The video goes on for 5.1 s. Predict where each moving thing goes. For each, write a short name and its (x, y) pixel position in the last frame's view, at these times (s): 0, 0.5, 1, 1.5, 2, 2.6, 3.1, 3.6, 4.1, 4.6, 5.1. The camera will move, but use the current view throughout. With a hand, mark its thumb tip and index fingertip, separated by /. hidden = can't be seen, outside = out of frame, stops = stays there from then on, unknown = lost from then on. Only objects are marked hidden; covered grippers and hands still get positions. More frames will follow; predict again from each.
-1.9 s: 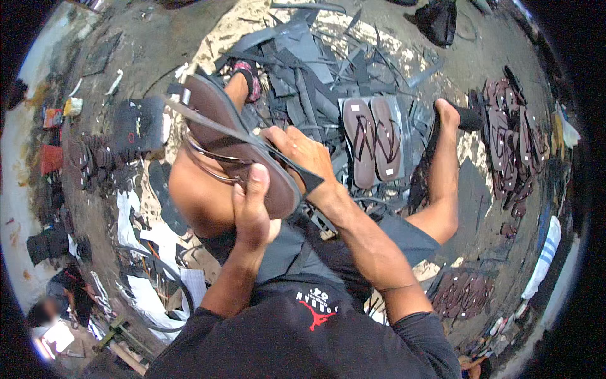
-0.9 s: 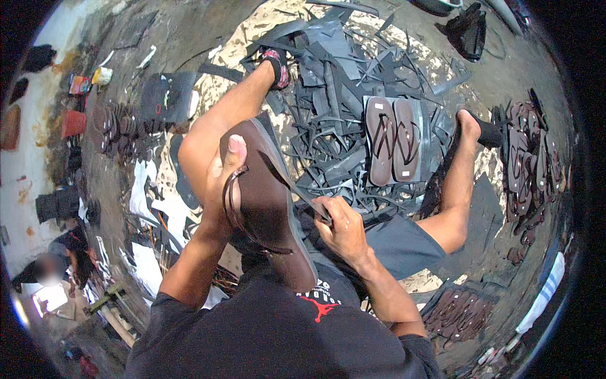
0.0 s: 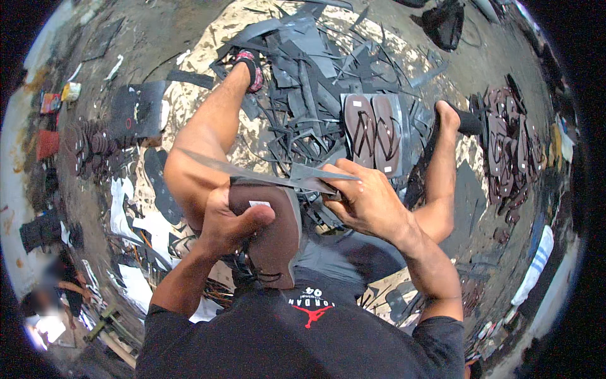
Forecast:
long knife with wooden handle: (260, 177) (260, 189) (430, 106) (318, 155) (285, 164) (322, 141) (434, 179) (390, 216) (370, 180) (353, 136) (335, 95)
brown flip-flop: (267, 232) (270, 239) (262, 146) (252, 143) (245, 164) (283, 149) hidden hidden hidden hidden hidden
brown flip-flop: (360, 131) (360, 131) (360, 131) (360, 131) (360, 131) (360, 131) (357, 132) (345, 141) (342, 143) (340, 142) (307, 147)
brown flip-flop: (385, 133) (385, 133) (385, 133) (385, 133) (385, 133) (385, 133) (385, 133) (381, 127) (378, 133) (377, 132) (371, 119)
wide dark gray rubber strip: hidden hidden hidden hidden hidden hidden hidden (426, 134) (420, 133) (414, 120) hidden
left hand: (272, 218)/(272, 196) (277, 226)/(276, 204) (271, 190)/(278, 132) (251, 149)/(268, 134) (256, 178)/(269, 168) (279, 163)/(293, 157) (377, 154)/(341, 140) (353, 133)/(353, 146) (350, 138)/(348, 152) (343, 138)/(349, 149) (286, 157)/(295, 180)
right hand: (328, 202)/(317, 176) (316, 213)/(310, 189) (383, 135)/(376, 129) (336, 190)/(342, 172) (314, 191)/(307, 164) (314, 167)/(310, 184) (417, 187)/(421, 178) (388, 230)/(393, 220) (367, 185)/(376, 183) (364, 138)/(372, 120) (335, 110)/(340, 117)

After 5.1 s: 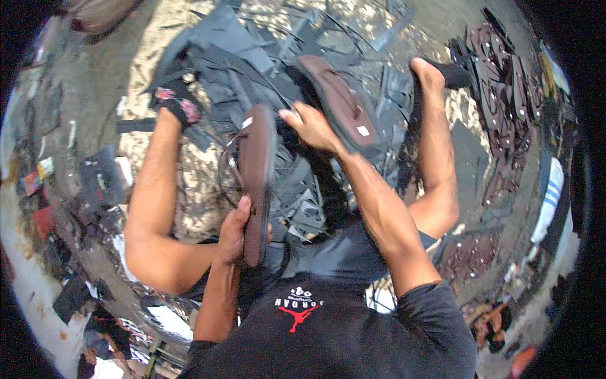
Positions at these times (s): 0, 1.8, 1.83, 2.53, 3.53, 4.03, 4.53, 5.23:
long knife with wooden handle: (276, 94) (301, 226) (288, 232) (233, 215) (179, 146) (230, 228) (193, 243) (275, 211)
brown flip-flop: (256, 180) (157, 228) (154, 234) (198, 227) (227, 276) (235, 311) (228, 317) (199, 238)
left hand: (239, 196)/(259, 211) (157, 267)/(180, 217) (165, 262)/(178, 209) (215, 248)/(223, 217) (200, 283)/(214, 250) (204, 277)/(221, 257) (229, 299)/(236, 280) (200, 234)/(219, 206)
right hand: (281, 113)/(291, 116) (305, 239)/(290, 216) (292, 245)/(281, 228) (267, 233)/(265, 218) (200, 237)/(209, 215) (276, 234)/(258, 223) (206, 282)/(221, 253) (314, 229)/(309, 217)

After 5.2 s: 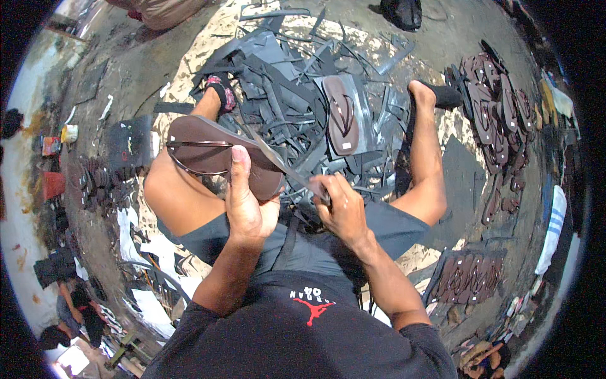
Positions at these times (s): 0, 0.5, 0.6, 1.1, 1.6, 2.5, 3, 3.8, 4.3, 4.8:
long knife with wooden handle: (289, 172) (268, 148) (288, 132) (323, 124) (356, 117) (216, 122) (161, 132) (255, 184) (232, 192) (207, 207)
brown flip-flop: (341, 115) (341, 115) (341, 115) (344, 107) (247, 140) (211, 178) (203, 184) (225, 228) (225, 225) (227, 222)
wide dark gray rubber strip: (363, 112) (363, 112) (363, 112) (363, 105) (286, 112) (249, 139) (243, 138) (292, 89) stops
left hand: (229, 151)/(248, 143) (249, 186)/(255, 173) (260, 172)/(270, 164) (281, 153)/(287, 152) (238, 128)/(251, 127) (217, 174)/(223, 166) (212, 182)/(216, 170) (201, 179)/(221, 170) (229, 206)/(240, 193) (252, 217)/(262, 204)
right hand: (320, 198)/(317, 179) (267, 179)/(272, 172) (282, 172)/(279, 182) (341, 127)/(353, 121) (334, 169)/(345, 147) (265, 183)/(259, 163) (210, 157)/(211, 141) (288, 208)/(286, 188) (295, 195)/(276, 177) (278, 194)/(249, 183)

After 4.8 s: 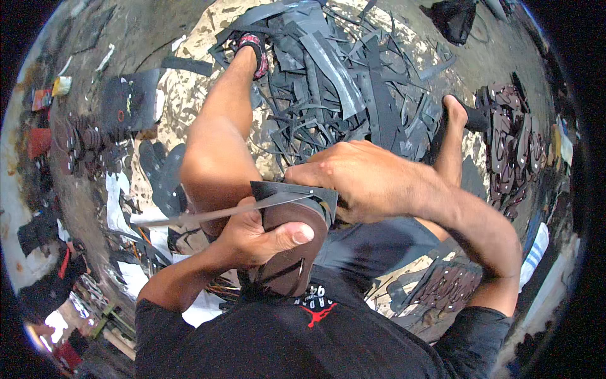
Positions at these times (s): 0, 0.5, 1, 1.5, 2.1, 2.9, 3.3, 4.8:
long knife with wooden handle: (241, 208) (356, 152) (298, 153) (228, 131) (278, 27) (213, 195) (276, 202) (282, 223)
brown flip-flop: (289, 246) (238, 96) (246, 138) (234, 144) (267, 145) (280, 235) (265, 239) (305, 248)
left hand: (306, 232)/(313, 214) (239, 194)/(244, 111) (259, 144)/(255, 130) (255, 164)/(249, 140) (303, 189)/(293, 170) (269, 192)/(252, 172) (239, 178)/(246, 174) (322, 247)/(318, 226)
right hand: (332, 206)/(299, 187) (352, 177)/(360, 141) (339, 193)/(334, 173) (286, 169)/(282, 147) (274, 106)/(284, 94) (291, 218)/(303, 184) (308, 235)/(309, 222) (355, 225)/(340, 205)

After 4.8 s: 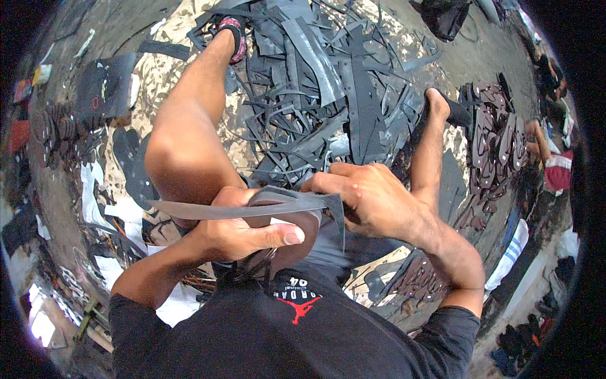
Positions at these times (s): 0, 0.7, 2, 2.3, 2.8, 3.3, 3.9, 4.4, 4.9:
long knife with wooden handle: (256, 210) hidden (379, 231) stops
brown flip-flop: (279, 237) (350, 204) hidden hidden hidden hidden hidden hidden hidden
rubber sheet with a row of brown flip-flops: (421, 277) (421, 277) (453, 271) (559, 271) (330, 98) (311, 69) (331, 52) (334, 78) (357, 45)
left hand: (297, 236)/(292, 214) (251, 139)/(263, 121) (254, 28)/(266, 36) (298, 78)/(319, 68) (251, 144)/(268, 123) (264, 165)/(238, 134) (304, 71)/(301, 44) (329, 113)/(337, 93) (382, 36)/(382, 16)
right hand: (332, 213)/(317, 192) (386, 176)/(383, 161) (465, 289)/(459, 283) unknown

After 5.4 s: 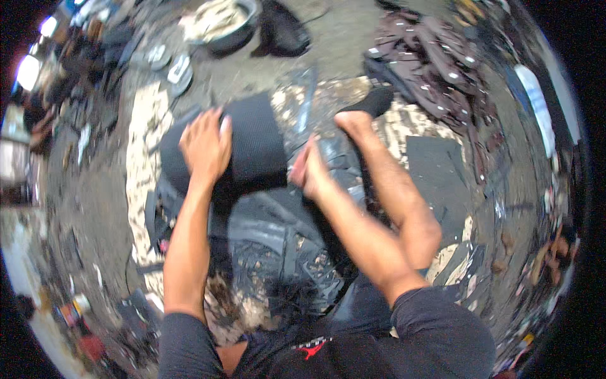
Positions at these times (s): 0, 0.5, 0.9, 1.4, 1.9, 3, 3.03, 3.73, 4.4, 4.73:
long knife with wooden handle: (411, 262) (411, 262) (411, 262) (385, 282) (333, 314) (264, 214) (258, 221) (373, 300) hidden hidden
rubber sheet with a row of brown flip-flops: (227, 147) (265, 188) (400, 194) (376, 218) (382, 239) (381, 232) (381, 232) (388, 234) (375, 236) (359, 231)
narrow dark gray rubber strip: hidden hidden hidden (273, 245) (284, 259) (232, 321) (232, 321) hidden hidden hidden
left hand: (230, 126)/(221, 115) (118, 296)/(109, 264) (279, 245)/(286, 237) (297, 266)/(303, 273) (301, 287)/(306, 300) (234, 341)/(236, 320) (205, 331)/(209, 303) (303, 231)/(303, 220) (284, 254)/(278, 240) (277, 269)/(267, 252)
right hand: (306, 128)/(299, 136) (330, 149)/(324, 141) (464, 229)/(462, 224) (429, 273)/(433, 266) (337, 329)/(340, 311) (254, 225)/(258, 221) (254, 239)/(256, 237) (374, 316)/(377, 301) (326, 269)/(319, 254) (284, 247)/(287, 236)

